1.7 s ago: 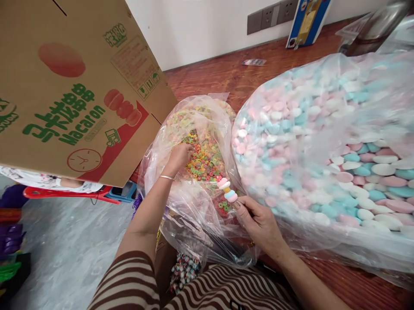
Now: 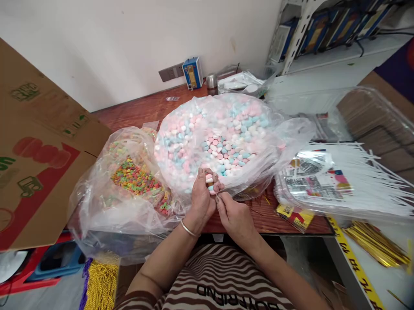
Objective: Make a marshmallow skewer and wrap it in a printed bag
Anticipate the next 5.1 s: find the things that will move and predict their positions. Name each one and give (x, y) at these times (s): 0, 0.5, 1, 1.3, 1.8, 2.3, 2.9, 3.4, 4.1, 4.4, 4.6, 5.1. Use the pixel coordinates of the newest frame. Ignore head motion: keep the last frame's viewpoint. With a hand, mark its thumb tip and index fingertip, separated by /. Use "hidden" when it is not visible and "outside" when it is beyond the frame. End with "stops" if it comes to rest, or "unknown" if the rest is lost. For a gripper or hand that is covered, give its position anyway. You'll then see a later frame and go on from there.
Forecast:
marshmallow skewer on white stick: (212, 187) (227, 178) (240, 175) (240, 174) (239, 175) (236, 176) (229, 182) (228, 184) (226, 181) (225, 180) (218, 181) (219, 183)
blue marshmallow: hidden hidden hidden hidden hidden (224, 155) (217, 163) (217, 163) (220, 166) (219, 162) (213, 165) (211, 167)
pink marshmallow: hidden hidden hidden hidden hidden (223, 152) (216, 161) (216, 161) (219, 164) (219, 160) (212, 162) (211, 163)
left hand: (203, 165)/(211, 174) (214, 157)/(226, 164) (221, 152)/(225, 152) (218, 147)/(219, 145) (218, 157)/(223, 157) (226, 156)/(222, 152) (221, 167)/(217, 160) (221, 168)/(218, 162) (223, 169)/(221, 163) (218, 160)/(218, 160) (213, 159)/(211, 160) (208, 160)/(216, 166)
right hand: (219, 199)/(216, 203) (231, 186)/(226, 190) (242, 182)/(241, 191) (243, 182)/(241, 191) (242, 183)/(239, 190) (240, 184)/(237, 191) (233, 191)/(230, 197) (231, 191)/(234, 203) (229, 190)/(230, 201) (227, 189)/(225, 197) (222, 192)/(218, 196) (222, 195)/(218, 198)

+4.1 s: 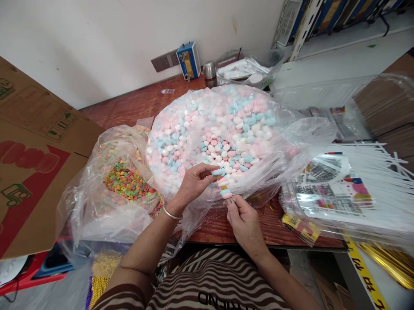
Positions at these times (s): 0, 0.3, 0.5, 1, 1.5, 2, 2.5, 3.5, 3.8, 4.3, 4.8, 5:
marshmallow skewer on white stick: (225, 190) (223, 189) (216, 192) (216, 196) (220, 200) (207, 204) (212, 215) (351, 130) (309, 150) (305, 145) hidden hidden
small printed wrapper bag: hidden hidden hidden hidden hidden hidden hidden (376, 169) (376, 169) (357, 165) hidden hidden
blue marshmallow: (217, 173) (217, 170) (209, 174) (207, 179) (217, 187) hidden hidden (342, 123) (366, 119) outside hidden hidden
pink marshmallow: (217, 171) (216, 168) (208, 171) (206, 174) (214, 181) hidden hidden (338, 119) (364, 114) outside hidden hidden
left hand: (221, 177)/(219, 170) (215, 169)/(215, 167) (209, 168)/(207, 168) (203, 171)/(213, 177) (213, 183)/(219, 179) (197, 181)/(202, 186) (202, 192)/(205, 196) (255, 201)/(252, 195) (259, 202)/(258, 198) (266, 205)/(263, 201) outside/(375, 261) unknown
right hand: (228, 200)/(229, 213) (225, 200)/(223, 208) (220, 204)/(216, 207) (220, 209)/(216, 210) (221, 211)/(221, 219) (217, 221)/(213, 220) (215, 224)/(212, 228) (333, 153)/(347, 153) (308, 164)/(310, 163) (300, 158)/(301, 161) outside unknown

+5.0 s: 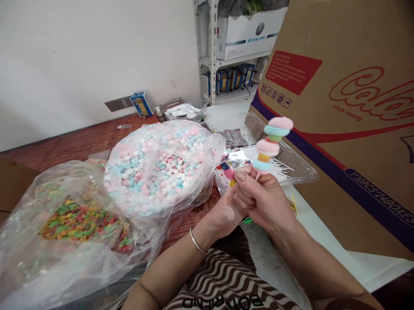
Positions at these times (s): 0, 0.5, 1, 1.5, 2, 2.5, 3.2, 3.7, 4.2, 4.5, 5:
marshmallow skewer on white stick: (268, 150) (201, 190) (175, 203) (171, 200) (176, 217) (179, 225) (178, 232) (185, 223) (175, 240) (169, 248) (165, 246)
small printed wrapper bag: hidden (124, 264) (99, 263) (115, 242) (119, 232) (108, 239) (110, 239) (137, 225) (77, 283) (102, 264) (102, 272)
blue marshmallow: (276, 131) (203, 178) (173, 194) (166, 192) (168, 212) (169, 222) (170, 225) (176, 219) (165, 237) (159, 247) (157, 241)
pink marshmallow: (281, 123) (204, 172) (172, 189) (163, 188) (164, 212) (165, 222) (166, 223) (173, 218) (160, 237) (153, 248) (153, 239)
green candy ring: (274, 139) (203, 183) (173, 198) (168, 195) (171, 215) (173, 224) (173, 229) (180, 221) hidden hidden hidden
left hand: (234, 207)/(257, 179) (172, 215)/(170, 215) (155, 219)/(154, 219) (147, 215)/(150, 222) (139, 210)/(146, 220) (134, 219)/(142, 224) (140, 216)/(150, 222) (149, 208)/(150, 214) (67, 270)/(71, 285) (116, 235)/(124, 240) (130, 233)/(136, 237)
right hand: (236, 173)/(244, 186) (177, 216)/(178, 211) (162, 220)/(166, 226) (166, 225)/(170, 219) (192, 228)/(187, 232) (195, 235)/(188, 233) (190, 245)/(187, 259) (193, 235)/(199, 247) unknown

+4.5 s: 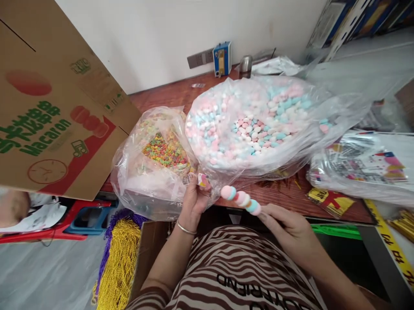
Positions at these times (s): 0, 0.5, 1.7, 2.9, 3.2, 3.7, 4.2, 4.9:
marshmallow skewer on white stick: (243, 200) (238, 196) (256, 170) (250, 161) (264, 182) (258, 185) (257, 191) (258, 192)
small printed wrapper bag: (201, 180) (209, 183) (220, 182) (235, 180) (223, 174) (225, 176) (222, 175) (222, 173)
blue marshmallow: (232, 194) (231, 188) (251, 159) (243, 151) (254, 173) (249, 177) (245, 183) (246, 186)
pink marshmallow: (226, 192) (227, 185) (250, 155) (240, 147) (249, 171) (244, 175) (240, 180) (241, 183)
green candy ring: hidden hidden (252, 163) (246, 155) (257, 177) (252, 181) (248, 186) (251, 189)
left hand: (194, 169)/(198, 175) (206, 172)/(208, 178) (223, 171)/(225, 180) (239, 176)/(233, 181) (224, 169)/(220, 176) (224, 167)/(223, 180) (229, 169)/(225, 176) (234, 169)/(228, 174)
right hand: (261, 213)/(254, 213) (249, 211)/(244, 218) (251, 196)/(247, 194) (258, 183)/(257, 181) (284, 201)/(273, 196) (277, 203)/(267, 199) (282, 210)/(271, 199) (281, 207)/(271, 207)

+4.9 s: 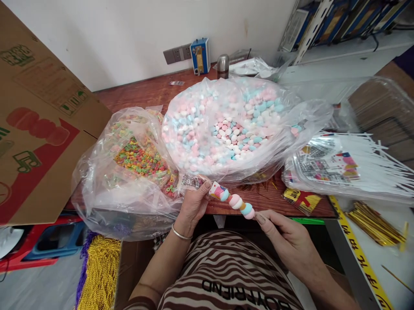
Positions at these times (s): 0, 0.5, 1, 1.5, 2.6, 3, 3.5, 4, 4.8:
marshmallow skewer on white stick: (236, 202) (238, 199) (237, 200) (230, 197) (229, 192) (224, 190) (226, 190) (224, 186) (221, 186)
small printed wrapper bag: (200, 184) (205, 182) (210, 183) (212, 177) (216, 176) (208, 174) (214, 174) (210, 166) (215, 179)
left hand: (211, 181)/(206, 184) (219, 178)/(209, 178) (224, 181)/(220, 173) (223, 169)/(224, 172) (226, 171)/(232, 179) (215, 161)/(213, 159) (227, 168)/(229, 171) (215, 166)/(219, 164) (213, 156)/(216, 152)
right hand: (257, 217)/(248, 218) (262, 217)/(255, 215) (256, 215)/(247, 218) (249, 216)/(242, 211) (240, 209)/(235, 204) (239, 206)/(236, 199) (236, 203)/(233, 213) (238, 201)/(232, 213) (237, 206)/(233, 214)

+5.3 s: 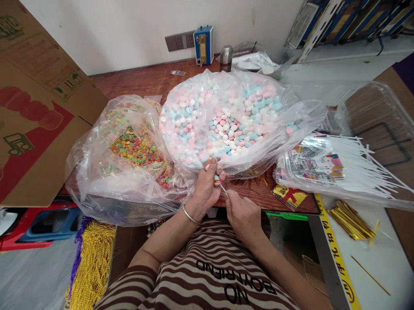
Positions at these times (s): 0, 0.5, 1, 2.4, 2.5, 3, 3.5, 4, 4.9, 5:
left hand: (218, 157)/(221, 161) (218, 162)/(220, 160) (217, 156)/(216, 163) (210, 156)/(209, 158) (209, 153)/(207, 162) (202, 151)/(207, 160) (205, 154)/(213, 161) (207, 154)/(208, 161) (203, 155)/(210, 161) (207, 157)/(215, 164)
right hand: (226, 194)/(225, 199) (229, 189)/(225, 198) (227, 196)/(224, 200) (221, 200)/(217, 208) (219, 201)/(217, 209) (223, 198)/(222, 192) (225, 193)/(223, 204) (226, 194)/(223, 199) (224, 193)/(223, 202) (224, 190)/(223, 200)

